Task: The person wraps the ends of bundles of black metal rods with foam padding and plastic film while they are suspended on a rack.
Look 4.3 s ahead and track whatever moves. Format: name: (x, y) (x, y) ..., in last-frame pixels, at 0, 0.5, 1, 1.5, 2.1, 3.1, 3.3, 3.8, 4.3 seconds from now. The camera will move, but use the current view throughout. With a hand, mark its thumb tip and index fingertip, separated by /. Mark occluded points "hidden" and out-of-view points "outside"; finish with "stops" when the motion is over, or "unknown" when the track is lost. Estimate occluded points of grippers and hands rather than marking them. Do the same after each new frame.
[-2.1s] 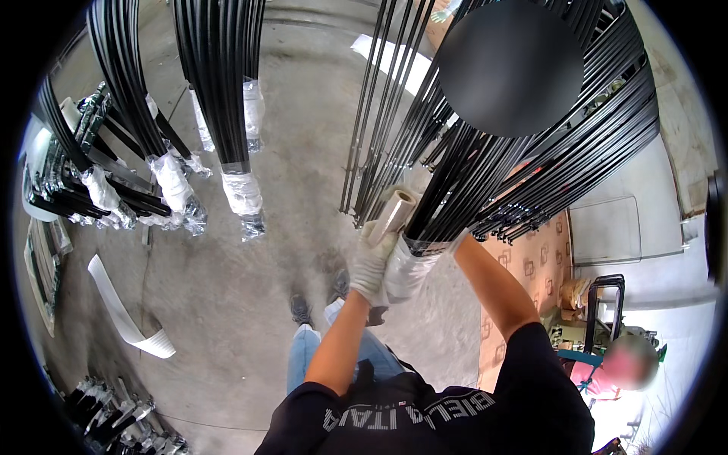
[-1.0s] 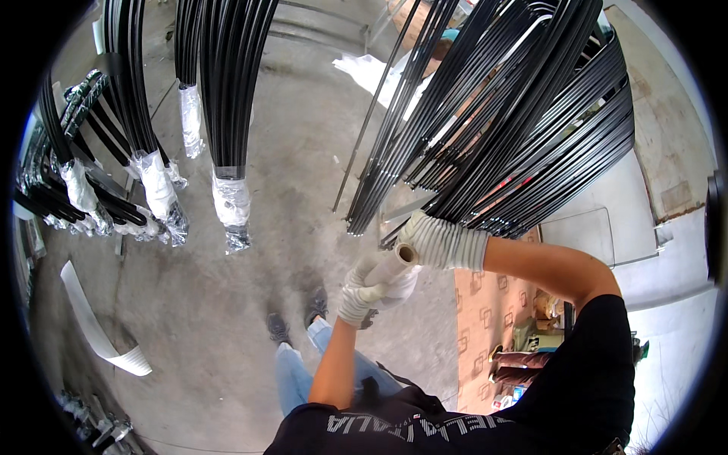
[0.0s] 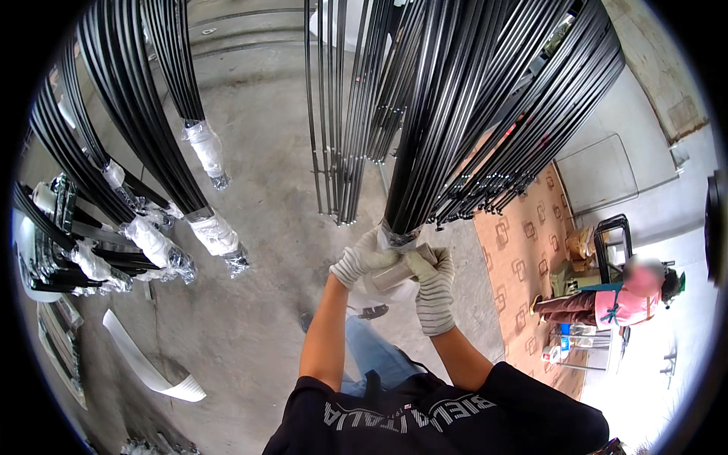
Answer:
roll of clear plastic film: (404, 270) (431, 274) (367, 216) (343, 236) (342, 221) (324, 239) (314, 248) (318, 293) (380, 306)
bundle of black metal rods with wrapped end: (430, 154) (429, 161) (410, 167) (395, 179) (392, 170) (406, 166) (408, 166) (399, 168) (384, 179)
left hand: (405, 247)/(408, 231) (404, 247)/(399, 233) (366, 246)/(368, 239) (356, 232)/(349, 223) (353, 222)/(345, 208) (332, 250)/(338, 236) (315, 259)/(328, 239) (338, 304)/(330, 278) (375, 313)/(371, 286)
right hand: (415, 255)/(427, 252) (426, 273)/(424, 256) (380, 203)/(373, 193) (404, 244)/(403, 229) (378, 333)/(372, 326) (352, 275)/(354, 270) (351, 278)/(355, 275) (355, 282)/(348, 278) (366, 325)/(369, 298)

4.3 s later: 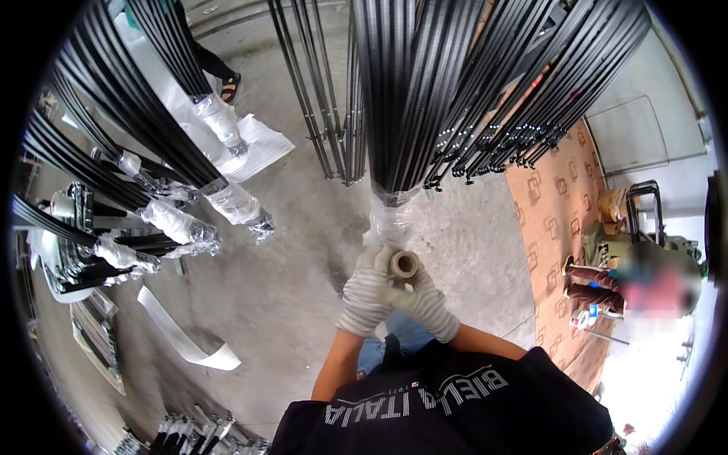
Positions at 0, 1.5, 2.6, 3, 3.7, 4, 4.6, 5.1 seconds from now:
roll of clear plastic film: (403, 268) (329, 227) (323, 281) (379, 289) (423, 227) (400, 246) (346, 287) (381, 303)
bundle of black metal rods with wrapped end: (400, 131) (347, 140) (340, 124) (353, 118) (369, 132) (352, 151) (367, 137) (367, 137)
left hand: (398, 275)/(393, 247) (346, 233)/(333, 218) (346, 290)/(339, 272) (343, 274)/(332, 251) (376, 246)/(374, 221) (359, 257)/(338, 230) (358, 294)/(343, 280) (356, 279)/(346, 252)
right hand: (388, 289)/(392, 259) (374, 208)/(358, 208) (377, 278)/(389, 250) (359, 298)/(367, 278) (404, 229)/(405, 214) (338, 232)/(337, 223) (393, 253)/(389, 245) (367, 318)/(372, 297)

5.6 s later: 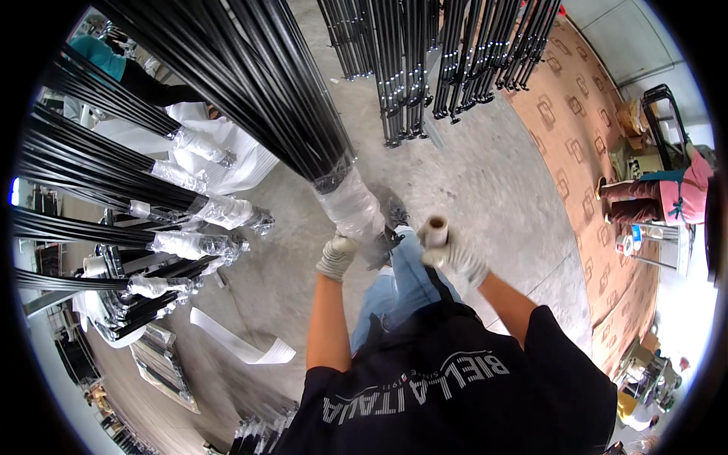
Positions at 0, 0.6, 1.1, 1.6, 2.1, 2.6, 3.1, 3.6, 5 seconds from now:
roll of clear plastic film: (435, 232) (367, 259) (324, 274) (371, 273) (400, 263) (382, 274) (366, 284) (351, 294) hidden
bundle of black metal rods with wrapped end: (290, 125) (231, 154) (246, 131) (256, 119) (264, 109) (250, 156) (270, 153) (274, 144) (334, 63)
left hand: (360, 235)/(363, 214) (317, 268)/(318, 253) (342, 272)/(333, 260) (351, 258)/(336, 233) (358, 241)/(359, 226) (367, 274)/(359, 250) (360, 267)/(343, 256) (365, 299)/(350, 282) (401, 219)/(375, 196)
right hand: (420, 254)/(417, 226) (328, 245)/(323, 240) (364, 234)/(357, 228) (363, 294)/(365, 268) (391, 277)/(390, 259) (339, 239)/(330, 231) (351, 252)/(340, 250) (380, 286)/(370, 277) (380, 191)/(373, 194)

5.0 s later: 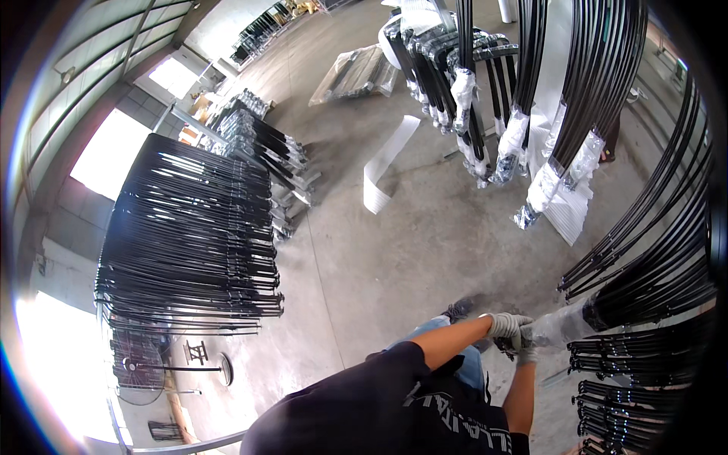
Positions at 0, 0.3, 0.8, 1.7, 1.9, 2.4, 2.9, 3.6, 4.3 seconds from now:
roll of clear plastic film: hidden hidden hidden (480, 326) (467, 324) (467, 329) (472, 329) (486, 331) (515, 354)
bundle of black metal rods with wrapped end: (643, 293) (631, 281) (628, 277) (656, 283) (673, 285) (659, 289) (642, 284) (631, 282) (620, 291)
left hand: (518, 349)/(536, 327) (499, 303)/(496, 293) (482, 339)/(496, 332) (474, 332)/(485, 330) (461, 330)/(480, 325) (469, 342)/(479, 334) (475, 341)/(485, 339) (522, 305)/(524, 315) (507, 323)/(512, 323)
right hand: (531, 328)/(528, 321) (511, 319)/(502, 310) (503, 311)/(489, 300) (495, 325)/(489, 322) (531, 315)/(512, 315) (518, 313)/(505, 319) (484, 344)/(495, 335) (486, 350)/(502, 334) (517, 342)/(527, 343)

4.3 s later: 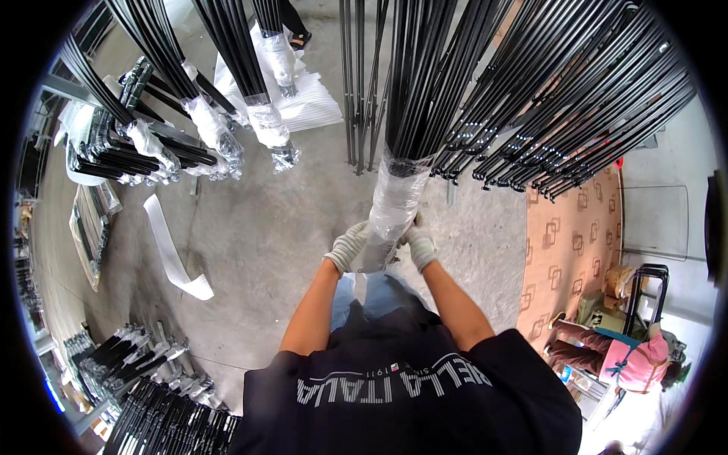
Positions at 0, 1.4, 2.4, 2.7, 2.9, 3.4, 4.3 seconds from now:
roll of clear plastic film: (407, 231) (349, 242) (404, 243) (414, 243) (410, 245) (537, 251) (381, 249)
bundle of black metal rods with wrapped end: (419, 102) (394, 99) (430, 86) (441, 95) (431, 93) (401, 74) (355, 13)
left hand: (372, 229)/(375, 222) (359, 253)/(351, 238) (395, 238)/(398, 213) (402, 237)/(399, 218) (396, 236)/(396, 217) (366, 197)/(378, 193) (334, 249)/(335, 238)
right hand: (396, 225)/(403, 215) (361, 235)/(367, 215) (384, 248)/(397, 233) (395, 243)/(408, 231) (392, 245)/(405, 232) (543, 243)/(552, 217) (375, 271)/(372, 253)

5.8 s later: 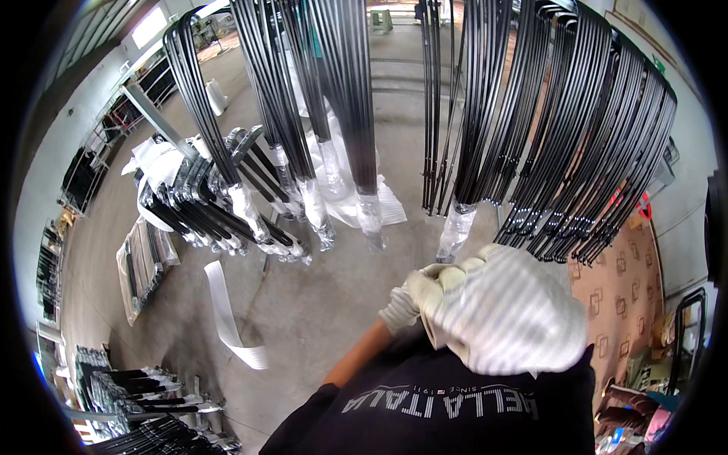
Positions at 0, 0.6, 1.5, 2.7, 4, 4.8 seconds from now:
roll of clear plastic film: (441, 318) (426, 277) (387, 239) (366, 201) (345, 205) (301, 206)
left hand: (451, 279)/(456, 268) (430, 284)/(431, 267) (374, 271)/(377, 259) (359, 217)/(368, 196) (347, 198)/(352, 194) (290, 187)/(298, 189)
right hand: (449, 311)/(441, 281) (406, 293)/(410, 266) (372, 233)/(373, 226) (381, 186)/(379, 185) (357, 187)/(352, 186) (314, 192)/(304, 187)

